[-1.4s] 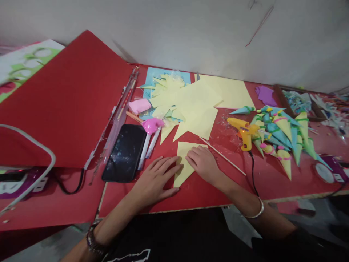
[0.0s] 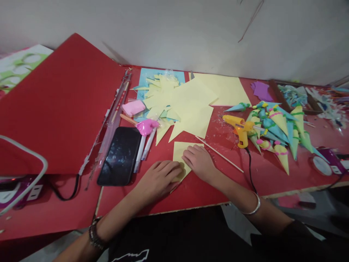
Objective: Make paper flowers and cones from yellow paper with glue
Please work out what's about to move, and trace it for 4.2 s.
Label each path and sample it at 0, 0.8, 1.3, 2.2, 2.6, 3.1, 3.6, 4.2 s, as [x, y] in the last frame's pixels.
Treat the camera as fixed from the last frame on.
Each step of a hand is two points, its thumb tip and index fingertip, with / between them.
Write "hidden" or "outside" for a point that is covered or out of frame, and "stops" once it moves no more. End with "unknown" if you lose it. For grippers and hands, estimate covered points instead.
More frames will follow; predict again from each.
left hand: [180, 180]/[183, 172] [177, 187]/[185, 171] [172, 189]/[183, 167] [170, 189]/[180, 172] [171, 190]/[184, 171] [170, 190]/[184, 170] [170, 193]/[182, 170] [178, 163]/[179, 167]
right hand: [182, 156]/[186, 159] [182, 156]/[185, 159] [183, 155]/[185, 158] [184, 202]/[174, 191] [200, 179]/[192, 170] [206, 169]/[200, 161] [200, 163]/[199, 156] [197, 167]/[197, 171]

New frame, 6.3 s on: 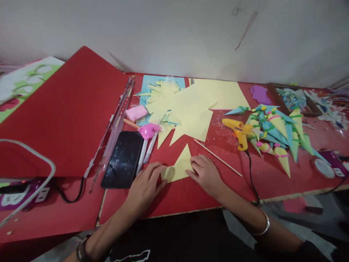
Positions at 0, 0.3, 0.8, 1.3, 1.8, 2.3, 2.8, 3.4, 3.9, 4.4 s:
yellow paper sheet: [182, 166] [183, 164] [181, 167] [182, 167] [183, 167] [180, 168] [190, 169] [189, 170] [188, 171] [187, 172]
left hand: [164, 176]/[166, 169] [164, 181]/[181, 179] [148, 188]/[167, 183] [152, 190]/[167, 185] [152, 193]/[165, 186] [152, 196]/[165, 184] [174, 166]/[179, 160] [178, 168]/[182, 158] [178, 168]/[183, 155] [178, 168]/[183, 155]
right hand: [186, 169]/[190, 173] [186, 169]/[190, 172] [190, 174]/[174, 175] [197, 178]/[179, 178] [217, 176]/[198, 174] [185, 174]/[179, 166] [195, 153]/[189, 162] [193, 155]/[189, 153] [198, 158]/[194, 152] [200, 166]/[196, 156]

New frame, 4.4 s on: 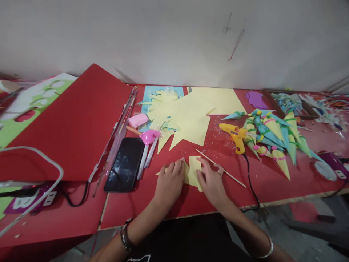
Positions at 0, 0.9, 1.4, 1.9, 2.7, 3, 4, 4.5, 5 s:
yellow paper sheet: [187, 176] [187, 175] [185, 174] [175, 173] [179, 173] [180, 173] [161, 126] hidden hidden
yellow paper strip: [195, 170] [203, 169] [205, 163] [168, 143] [177, 131] hidden hidden hidden hidden
yellow paper sheet: [195, 128] [195, 128] [195, 128] [195, 128] [195, 121] [193, 123] [183, 167] [179, 168] [186, 168]
left hand: [178, 173]/[183, 159] [179, 173]/[183, 159] [179, 170]/[183, 159] [166, 141]/[161, 149] [174, 151]/[174, 136] [173, 178]/[175, 158] [159, 140]/[160, 129] [169, 174]/[176, 179] [170, 180]/[181, 174]
right hand: [200, 170]/[196, 160] [207, 176]/[200, 172] [207, 178]/[200, 176] [185, 170]/[179, 163] [184, 145]/[187, 130] [186, 138]/[187, 129] [193, 183]/[183, 176] [194, 179]/[184, 177] [197, 184]/[187, 182]

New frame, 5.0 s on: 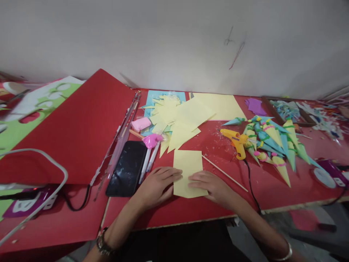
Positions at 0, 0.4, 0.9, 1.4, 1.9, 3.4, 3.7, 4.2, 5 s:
yellow paper sheet: [189, 172] [185, 172] [182, 171] [182, 172] [181, 171] [185, 166] stops
left hand: [172, 185]/[183, 178] [175, 183]/[177, 165] [180, 185]/[179, 162] [179, 184]/[176, 159] [179, 186]/[178, 163] [175, 195]/[183, 174] [174, 196]/[183, 174] [175, 195]/[184, 172] [179, 202]/[185, 172]
right hand: [199, 189]/[188, 188] [193, 178]/[193, 181] [180, 171]/[184, 169] [178, 166]/[182, 165] [178, 165]/[182, 165] [187, 202]/[175, 195] [190, 196]/[178, 189] [206, 174]/[197, 168] [197, 171]/[191, 162]

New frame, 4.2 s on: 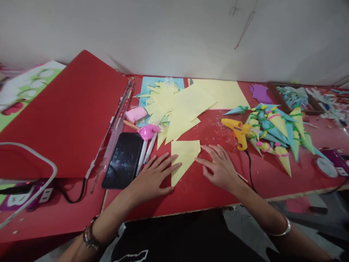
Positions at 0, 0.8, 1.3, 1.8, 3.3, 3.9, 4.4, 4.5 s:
yellow paper sheet: [183, 158] [182, 157] [184, 157] [184, 157] [184, 169] [182, 163] stops
left hand: [173, 186]/[182, 164] [177, 193]/[182, 163] [177, 169]/[182, 159] [180, 171]/[182, 156] [172, 177]/[181, 176] [175, 176]/[169, 177] [165, 174]/[170, 168] [164, 176]/[175, 169]
right hand: [204, 166]/[195, 159] [195, 163]/[189, 153] [193, 164]/[190, 160] [190, 170]/[189, 163] [195, 175]/[185, 174] [185, 172]/[189, 172] [185, 168]/[193, 170] [185, 168]/[192, 170]

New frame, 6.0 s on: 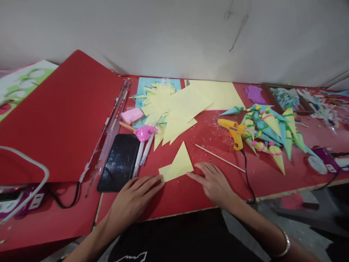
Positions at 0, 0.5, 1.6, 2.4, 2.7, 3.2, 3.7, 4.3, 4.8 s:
yellow paper sheet: [180, 165] [180, 165] [180, 165] [177, 166] [178, 166] [183, 168] [188, 177] [182, 186] [183, 182]
left hand: [149, 190]/[164, 184] [110, 177]/[108, 158] [110, 176]/[106, 157] [111, 181]/[104, 158] [166, 187]/[171, 168] [168, 177]/[180, 173] [169, 183]/[176, 184] [178, 180]/[174, 191] [169, 174]/[167, 181]
right hand: [204, 178]/[187, 173] [206, 180]/[190, 172] [206, 181]/[190, 172] [188, 171]/[179, 162] [180, 175]/[175, 164] [189, 161]/[182, 155] [209, 154]/[196, 151] [188, 178]/[187, 186] [194, 169]/[192, 169]

